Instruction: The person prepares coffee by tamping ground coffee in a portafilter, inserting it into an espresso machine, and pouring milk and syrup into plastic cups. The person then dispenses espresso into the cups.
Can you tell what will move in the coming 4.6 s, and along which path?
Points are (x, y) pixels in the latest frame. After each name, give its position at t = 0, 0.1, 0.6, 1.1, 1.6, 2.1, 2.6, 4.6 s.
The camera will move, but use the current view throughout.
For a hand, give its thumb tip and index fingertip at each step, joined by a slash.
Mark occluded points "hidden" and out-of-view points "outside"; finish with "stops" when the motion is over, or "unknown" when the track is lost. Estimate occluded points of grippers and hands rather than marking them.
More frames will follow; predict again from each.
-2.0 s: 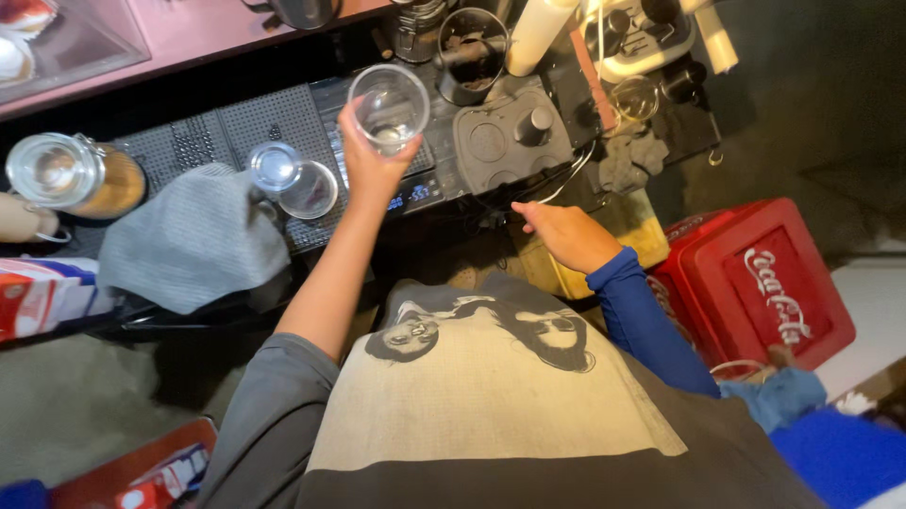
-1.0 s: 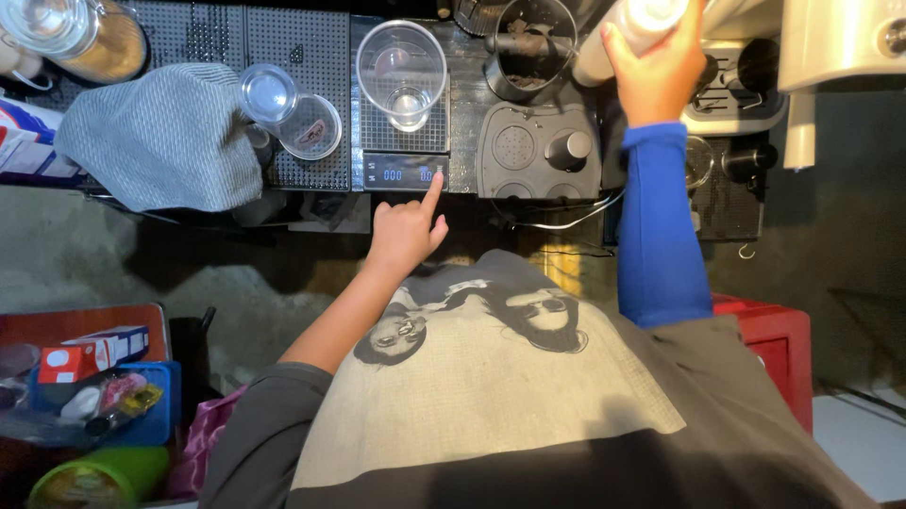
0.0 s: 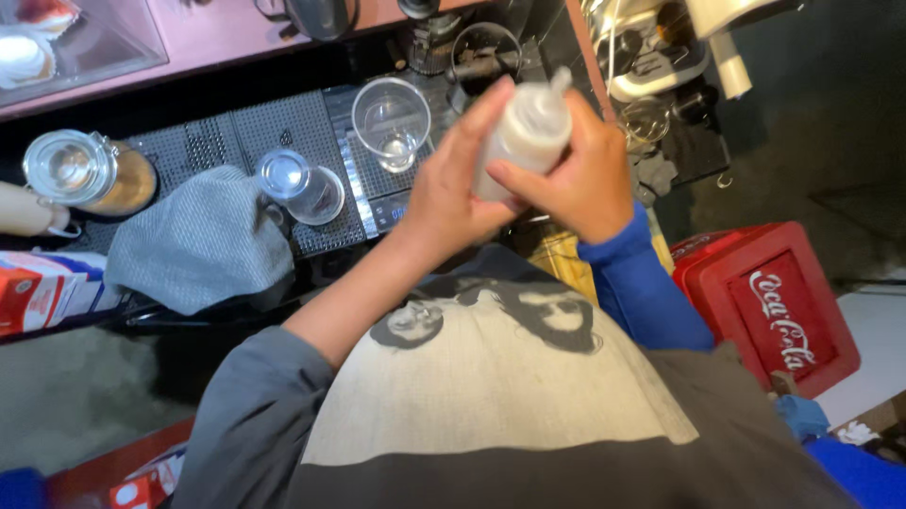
white squeeze bottle: (521, 144) (525, 171) (541, 231) (568, 119) (463, 16) (417, 48) (423, 58) hidden
left hand: (537, 198)/(499, 86) (543, 215)/(524, 123) (570, 247)/(562, 181) (548, 183)/(590, 127) (374, 234)/(331, 185) (353, 230)/(324, 199) (353, 227)/(327, 200) (346, 224)/(320, 198)
right hand: (500, 166)/(538, 111) (524, 175)/(568, 112) (595, 179)/(596, 171) (628, 96)/(560, 89) (444, 11)/outside (393, 72)/(410, 30) (397, 68)/(424, 28) unknown

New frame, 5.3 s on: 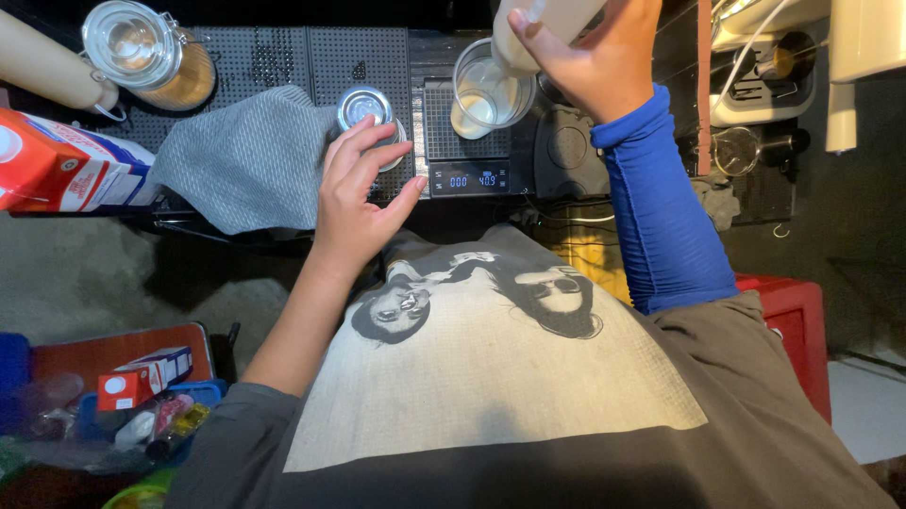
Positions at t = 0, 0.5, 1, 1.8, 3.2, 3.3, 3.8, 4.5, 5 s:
clear plastic cup: (490, 89) (490, 89) (490, 89) (490, 89) (490, 89) (498, 88) (357, 23) (330, 34) (330, 34)
clear plastic cup: (367, 116) (367, 116) (367, 116) (367, 116) (367, 116) (367, 116) (367, 116) (357, 125) (507, 74)
white squeeze bottle: (546, 25) (553, 28) (556, 31) (561, 35) (623, 61) (630, 62) (668, 64) (676, 63) (735, 101)
left hand: (419, 181)/(403, 149) (420, 180)/(403, 148) (420, 181)/(404, 149) (422, 183)/(407, 151) (487, 153)/(474, 44) (498, 139)/(493, 28) (362, 42)/outside (401, 155)/(404, 117) (489, 129)/(484, 53)
right hand: (524, 24)/outside (533, 25)/outside (536, 20)/outside (538, 21)/outside (637, 53)/(596, 39) (652, 55)/(607, 38) (716, 65)/(655, 33) (729, 69)/(666, 36) (793, 111)/(732, 64)

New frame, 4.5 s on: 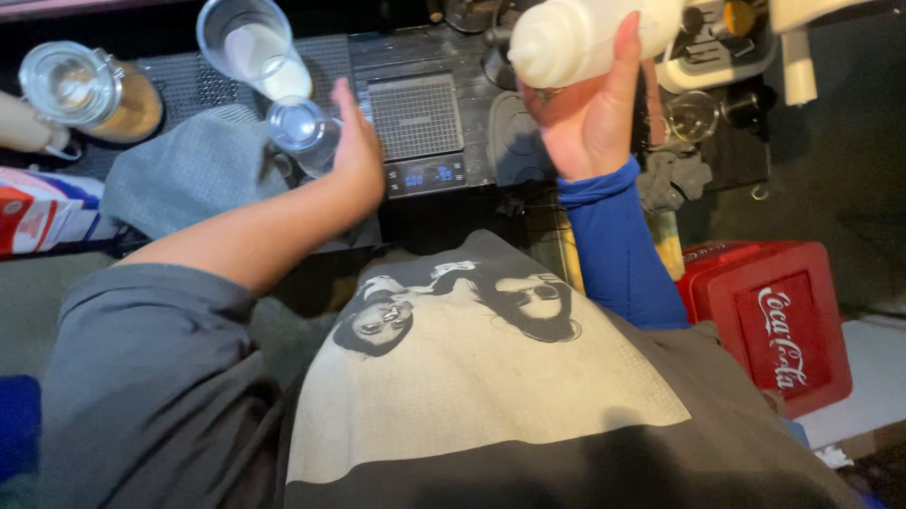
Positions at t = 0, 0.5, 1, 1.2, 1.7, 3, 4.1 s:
clear plastic cup: (307, 136) (433, 67) (424, 90) stops
white squeeze bottle: (595, 34) (659, 66) (638, 62) (624, 56) (592, 42) (460, 39) (450, 36)
left hand: (354, 160)/(352, 123) (425, 124)/(403, 49) (421, 166)/(387, 129) (449, 236)/(441, 216) (459, 238)/(456, 220) (413, 208)/(409, 195) (408, 208)/(402, 197)
right hand: (641, 34)/(584, 9) (712, 69)/(655, 29) (684, 62)/(630, 26) (667, 55)/(613, 23) (598, 41)/(584, 13) (428, 43)/outside (419, 39)/outside

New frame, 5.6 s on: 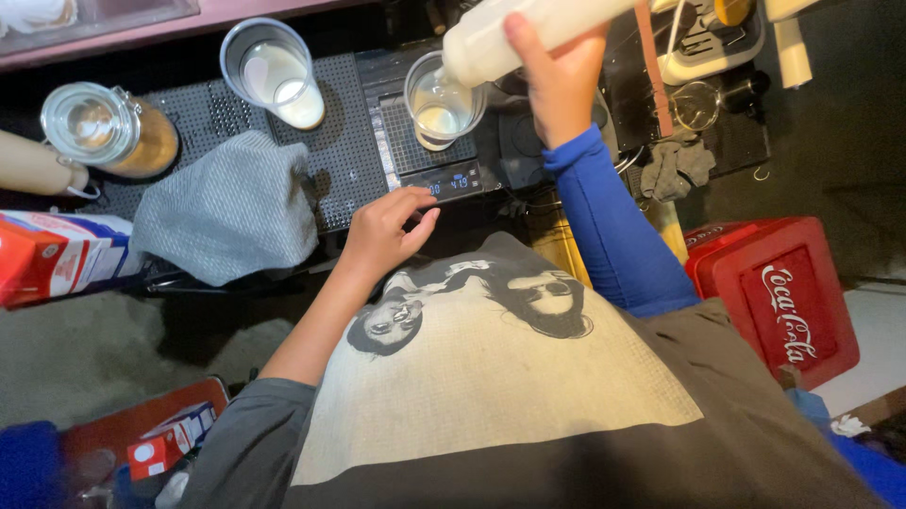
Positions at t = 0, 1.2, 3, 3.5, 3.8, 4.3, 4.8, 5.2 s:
white squeeze bottle: (531, 28) (624, 174) (604, 27) stops
caramel syrup squeeze bottle: (35, 167) hidden outside outside (294, 75) (354, 3) (370, 19) (365, 18)
left hand: (436, 212)/(430, 201) (604, 206)/(601, 160) outside outside unknown
right hand: (513, 21)/outside (673, 164)/(673, 148) (410, 228)/(373, 193) (346, 180)/(318, 131) (322, 136)/(306, 23) (475, 41)/(476, 24) (451, 59)/(459, 67) (447, 66)/(460, 74)

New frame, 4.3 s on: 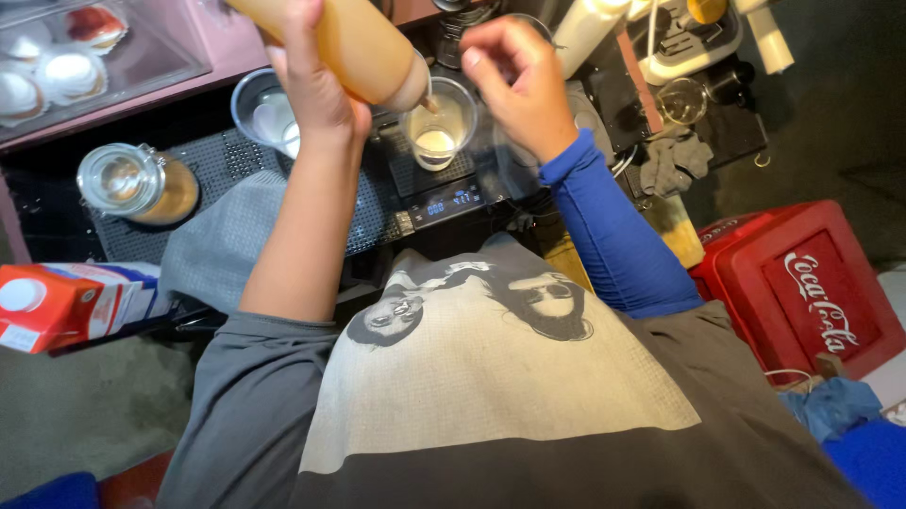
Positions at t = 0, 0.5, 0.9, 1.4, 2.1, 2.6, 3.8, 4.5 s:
caramel syrup squeeze bottle: (347, 42) (362, 55) (358, 55) (385, 50) (400, 49) stops
left hand: (306, 7)/outside (279, 23)/outside (325, 21)/(317, 7) (403, 38)/(375, 10) (429, 50)/(393, 9) (425, 45)/(393, 9) (409, 38)/(382, 12) (351, 10)/(356, 7)
right hand: (459, 62)/(458, 47) (441, 83)/(449, 89) (437, 89)/(450, 95) (461, 67)/(476, 79) (463, 65)/(473, 72) (466, 64)/(479, 75) (468, 74)/(483, 87) (465, 100)/(472, 101)

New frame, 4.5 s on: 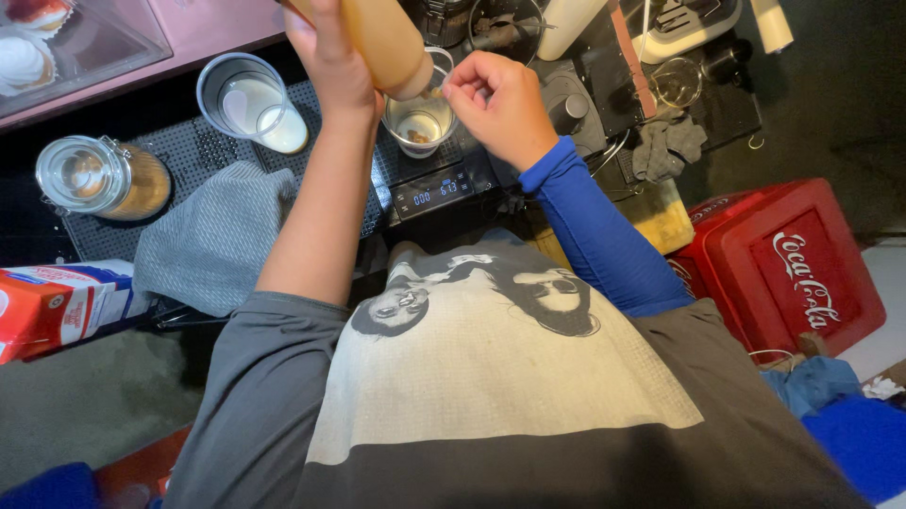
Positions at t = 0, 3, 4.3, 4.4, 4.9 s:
clear plastic cup: hidden hidden (531, 167) (647, 174) (738, 163)
left hand: outside (494, 148)/(479, 133) (557, 191)/(510, 104) (657, 212)/(632, 116) (742, 198)/(721, 123)

